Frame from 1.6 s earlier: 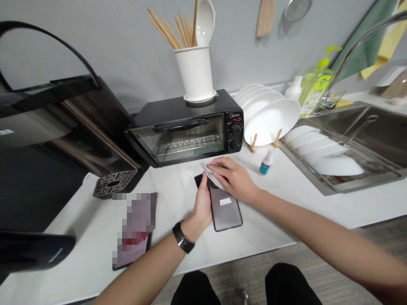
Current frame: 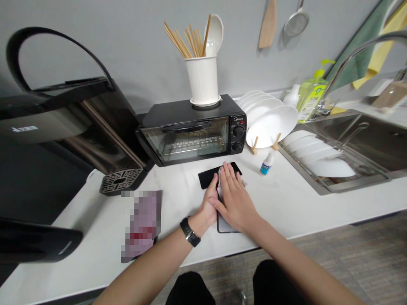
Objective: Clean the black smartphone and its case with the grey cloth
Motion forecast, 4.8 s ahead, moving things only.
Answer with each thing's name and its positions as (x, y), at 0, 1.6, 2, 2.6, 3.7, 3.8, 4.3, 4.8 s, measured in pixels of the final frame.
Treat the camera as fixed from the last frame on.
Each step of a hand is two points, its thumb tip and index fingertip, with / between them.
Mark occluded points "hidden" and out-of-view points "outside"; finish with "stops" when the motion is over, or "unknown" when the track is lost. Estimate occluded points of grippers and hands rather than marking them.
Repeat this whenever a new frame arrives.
translucent black phone case: (226, 208) (229, 207) (230, 193) (228, 200) (235, 197) (234, 197) (232, 203) (231, 204)
grey cloth: (237, 176) (236, 170) (231, 204) (237, 174) (232, 196) (235, 206) (248, 192) (240, 171)
left hand: (217, 173)/(228, 167) (223, 174)/(236, 169) (215, 170)/(228, 165) (219, 173)/(233, 166) (214, 175)/(225, 170) (216, 172)/(230, 167) (223, 172)/(237, 167) (221, 172)/(231, 167)
right hand: (208, 201)/(220, 170) (214, 197)/(233, 167) (197, 250)/(216, 202) (204, 200)/(227, 167) (196, 239)/(211, 196) (202, 251)/(214, 207) (220, 224)/(232, 187) (222, 195)/(224, 170)

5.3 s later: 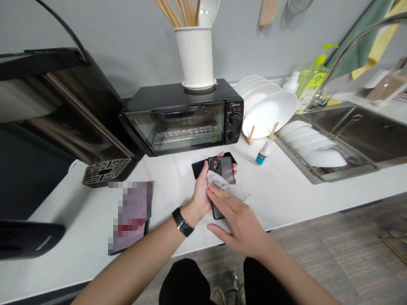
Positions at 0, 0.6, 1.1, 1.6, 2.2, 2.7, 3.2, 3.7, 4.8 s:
grey cloth: (228, 187) (234, 194) (221, 182) (242, 189) (233, 208) (237, 168) (240, 221) (239, 181) (237, 179)
left hand: (210, 160)/(223, 154) (215, 161)/(230, 156) (213, 163)/(227, 157) (214, 162)/(230, 157) (213, 163)/(227, 157) (215, 165)/(232, 160) (210, 161)/(225, 155) (217, 163)/(231, 159) unknown
right hand: (210, 228)/(207, 194) (219, 224)/(230, 189) (196, 230)/(210, 185) (214, 220)/(233, 185) (203, 257)/(215, 208) (206, 197)/(225, 164) (211, 253)/(216, 216) (198, 208)/(213, 170) (193, 216)/(212, 170)

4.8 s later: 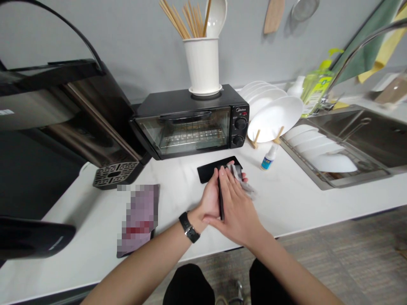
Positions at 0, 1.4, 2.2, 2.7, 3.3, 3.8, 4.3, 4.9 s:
translucent black phone case: hidden (232, 196) (228, 199) (214, 182) (245, 197) stops
black smartphone with grey back: (216, 169) (216, 169) (216, 169) (216, 169) (228, 165) (223, 163) (229, 212) (227, 214)
grey cloth: (244, 183) (241, 189) (245, 180) (270, 221) (275, 196) (275, 201) (271, 208) (254, 192)
right hand: (200, 220)/(218, 174) (220, 230)/(233, 190) (213, 208)/(221, 173) (272, 207)/(263, 201) (278, 184)/(274, 179) (276, 185)/(271, 186) (269, 189)/(265, 190) (252, 190)/(244, 185)

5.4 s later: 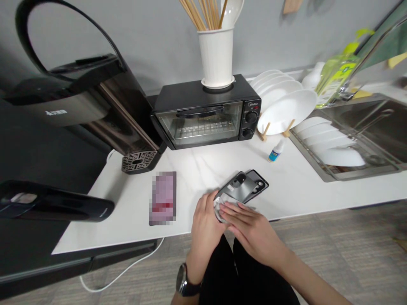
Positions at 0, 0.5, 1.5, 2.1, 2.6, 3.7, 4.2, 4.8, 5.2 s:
black smartphone with grey back: (234, 194) (233, 191) (233, 193) (231, 193) (232, 199) (232, 194) (226, 200) (222, 201) (228, 192)
grey cloth: (226, 206) (228, 191) (229, 207) (225, 204) (243, 181) (228, 213) (246, 184) (253, 190) (227, 204)
left hand: (220, 211)/(219, 192) (220, 209)/(221, 195) (222, 209)/(221, 194) (217, 208)/(217, 192) (233, 213)/(222, 193) (217, 211)/(215, 193) (230, 214)/(214, 188) (231, 213)/(215, 186) (220, 212)/(215, 189)
right hand: (231, 225)/(220, 210) (222, 214)/(218, 192) (230, 232)/(220, 212) (220, 228)/(213, 204) (239, 192)/(240, 175) (225, 235)/(217, 211) (236, 199)/(233, 181) (248, 203)/(244, 184) (224, 226)/(217, 203)

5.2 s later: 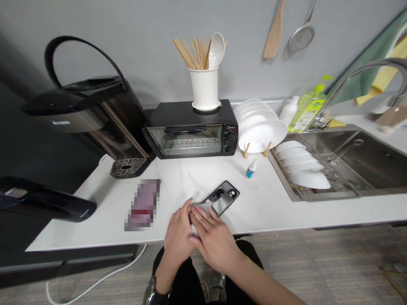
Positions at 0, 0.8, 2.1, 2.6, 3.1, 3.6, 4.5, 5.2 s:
black smartphone with grey back: (212, 205) (211, 210) (211, 206) (208, 214) (207, 215) (212, 208) (209, 214) (210, 213)
grey cloth: (200, 216) (202, 219) (200, 215) (219, 197) (215, 217) (203, 223) (221, 204) (225, 198)
left hand: (194, 224)/(192, 200) (196, 225)/(194, 201) (192, 223)/(194, 199) (205, 230)/(194, 200) (205, 233)/(194, 202) (195, 226)/(195, 203) (210, 236)/(195, 203) (207, 234)/(194, 203)
right hand: (194, 237)/(190, 214) (199, 236)/(191, 218) (195, 235)/(188, 213) (216, 206)/(214, 195) (211, 232)/(211, 207) (188, 253)/(190, 221) (215, 221)/(220, 197) (209, 216)/(215, 192)

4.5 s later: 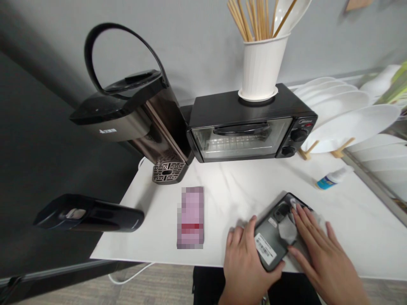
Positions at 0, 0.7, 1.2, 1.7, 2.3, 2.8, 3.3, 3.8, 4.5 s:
black smartphone with grey back: (275, 235) (276, 233) (273, 235) (271, 237) (275, 226) (274, 230) (282, 228) (276, 227) (280, 227)
grey cloth: (293, 224) (302, 217) (293, 224) (291, 224) (275, 248) (311, 217) (317, 212) (309, 213) (264, 254)
left hand: (279, 263)/(254, 218) (275, 260)/(253, 218) (269, 256)/(252, 216) (266, 253)/(251, 216) (261, 248)/(251, 216) (266, 250)/(249, 215) (271, 243)/(263, 228) (269, 242)/(268, 231) (265, 246)/(268, 245)
right hand: (287, 246)/(292, 214) (279, 239)/(284, 208) (281, 243)/(287, 212) (280, 266)/(280, 222) (278, 273)/(275, 224) (309, 225)/(293, 208) (325, 218)/(305, 200) (305, 221)/(294, 202) (276, 254)/(261, 235)

